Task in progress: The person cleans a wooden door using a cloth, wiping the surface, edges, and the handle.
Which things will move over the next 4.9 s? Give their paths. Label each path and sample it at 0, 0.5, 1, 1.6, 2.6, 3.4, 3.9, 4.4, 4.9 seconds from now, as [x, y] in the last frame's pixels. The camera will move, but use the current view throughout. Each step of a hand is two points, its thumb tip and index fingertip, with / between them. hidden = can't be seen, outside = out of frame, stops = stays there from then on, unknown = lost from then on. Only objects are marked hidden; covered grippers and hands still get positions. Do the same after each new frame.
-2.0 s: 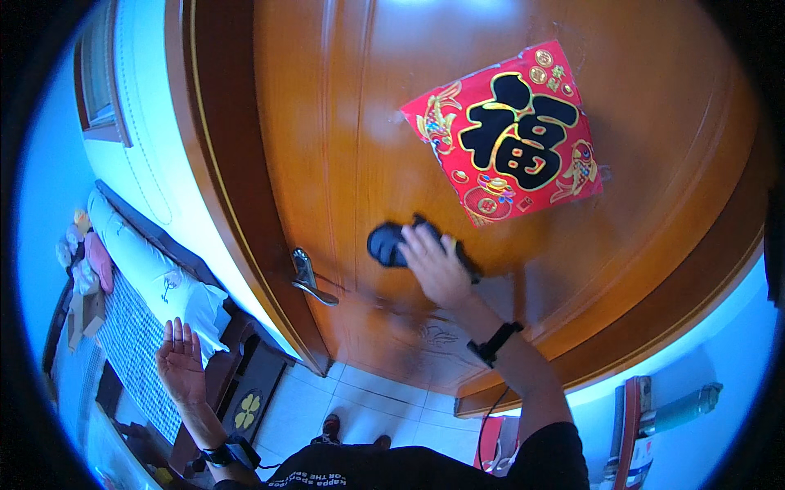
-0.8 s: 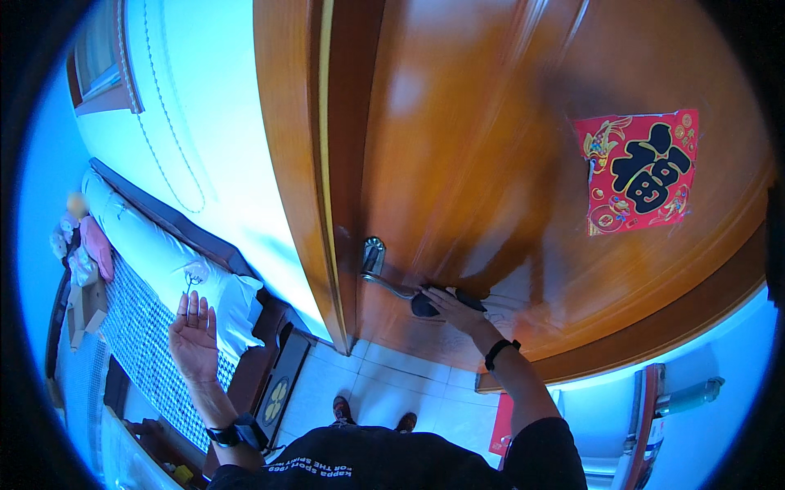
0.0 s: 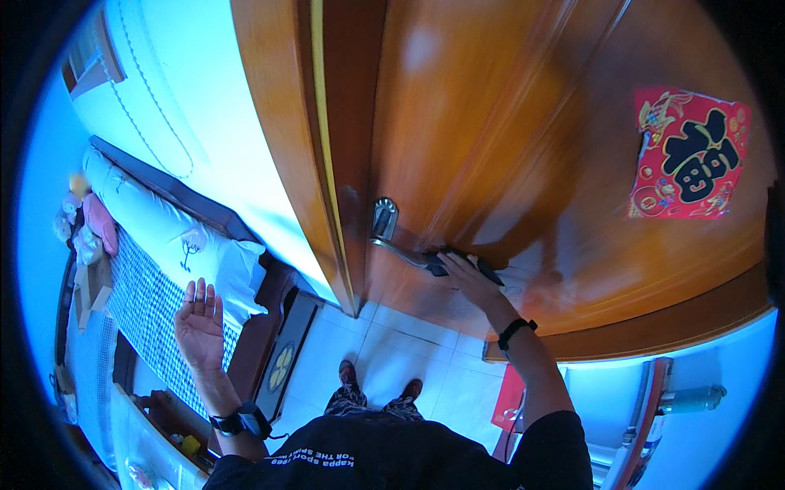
gray and yellow cleaning cloth: [461, 266] [535, 243] [474, 281] [489, 271] [473, 206] [414, 236] [402, 248] [391, 240] [376, 258]
left hand: [184, 304]/[192, 280] [238, 290]/[249, 274] [305, 301]/[313, 292] [325, 317]/[333, 311] [334, 342]/[345, 337] [328, 345]/[340, 336] stops
right hand: [454, 281]/[441, 260] [516, 245]/[517, 234] [470, 288]/[468, 280] [482, 276]/[478, 265] [461, 200]/[453, 187] [410, 241]/[402, 226] [399, 255]/[389, 242] [379, 248]/[373, 233] [376, 261]/[377, 245]

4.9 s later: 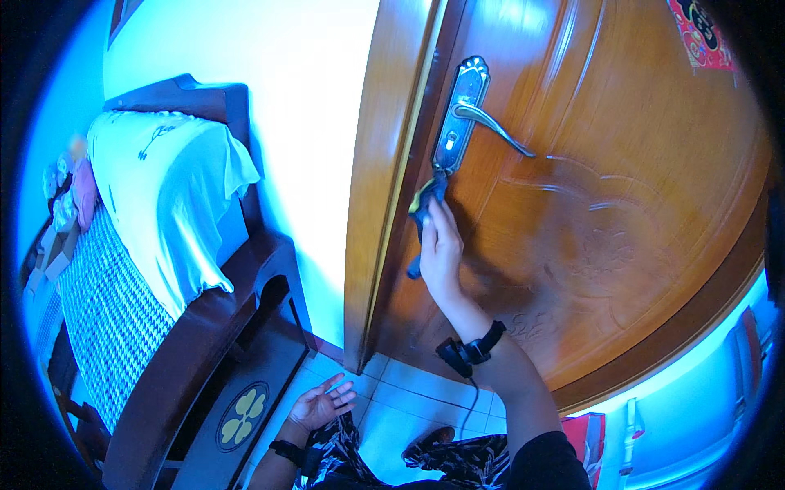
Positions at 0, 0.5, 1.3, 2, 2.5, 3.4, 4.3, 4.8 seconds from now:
gray and yellow cleaning cloth: [427, 218] [456, 70] [397, 240] [437, 21] [390, 242] [386, 99] [385, 129] [356, 300]
left hand: [323, 388]/[342, 377] [322, 389]/[339, 377] [329, 391]/[346, 379] [325, 389]/[345, 379] [328, 391]/[346, 380] [291, 378]/[328, 376] [286, 381]/[323, 377] [283, 381]/[321, 378]
right hand: [426, 221]/[429, 197] [453, 42]/[436, 43] [373, 255]/[381, 234] [410, 25]/outside [369, 257]/[376, 235] [369, 130]/[369, 97] [382, 160]/[372, 129] [369, 312]/[356, 295]

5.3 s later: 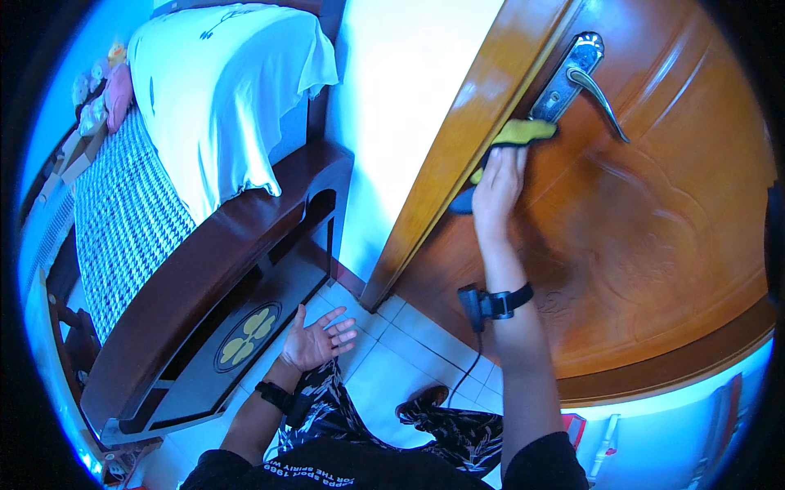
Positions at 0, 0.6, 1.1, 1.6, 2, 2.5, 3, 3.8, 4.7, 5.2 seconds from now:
gray and yellow cleaning cloth: [508, 149] [467, 220] [433, 276] [356, 340] [341, 330] [406, 250] [424, 208] [402, 253] [377, 303] [467, 188]
left hand: [300, 305]/[344, 311] [262, 320]/[303, 320] [275, 320]/[313, 318] [327, 341]/[334, 330] [322, 338]/[338, 331] [309, 335]/[336, 326] [288, 339]/[322, 329] [278, 340]/[314, 331] [270, 342]/[306, 332] [278, 338]/[308, 329]
right hand: [495, 151]/[503, 131] [471, 190]/[470, 191] [435, 265]/[425, 241] [357, 331]/[364, 318] [333, 322]/[344, 311] [405, 252]/[402, 227] [420, 235]/[407, 210] [403, 272]/[393, 252] [381, 320]/[373, 308] [460, 210]/[470, 183]

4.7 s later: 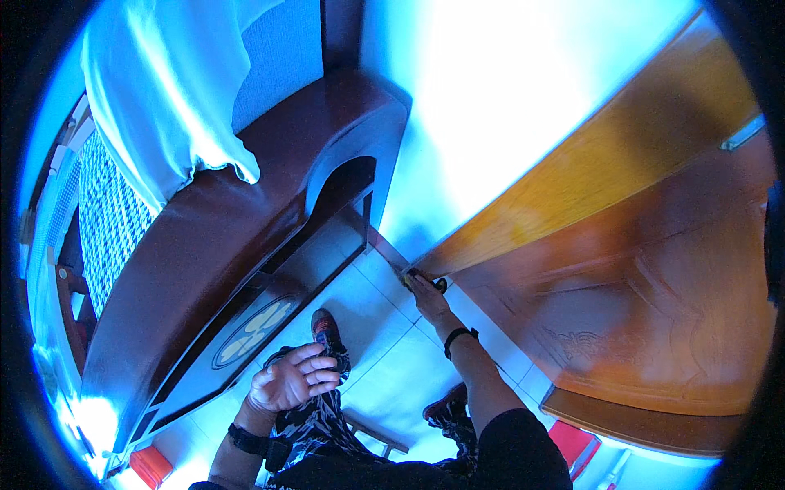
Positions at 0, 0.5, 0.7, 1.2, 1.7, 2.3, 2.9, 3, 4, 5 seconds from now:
gray and yellow cleaning cloth: [421, 281] [599, 199] [605, 170] [460, 257] [526, 208] [443, 258] [470, 246] [454, 254] [441, 261] [731, 233]
left hand: [271, 366]/[321, 347] [282, 360]/[325, 341] [286, 358]/[328, 340] [279, 350]/[322, 335] [270, 349]/[312, 335] [267, 347]/[308, 332] [265, 345]/[309, 333] [264, 347]/[308, 335] [255, 339]/[282, 336] [303, 374]/[323, 355]
right hand: [422, 301]/[414, 285] [578, 231]/[607, 193] [578, 190]/[614, 166] [461, 246]/[467, 235] [509, 225]/[522, 206] [451, 246]/[451, 238] [446, 262]/[467, 246] [435, 268]/[452, 254] [441, 257]/[442, 250] [730, 246]/[749, 228]

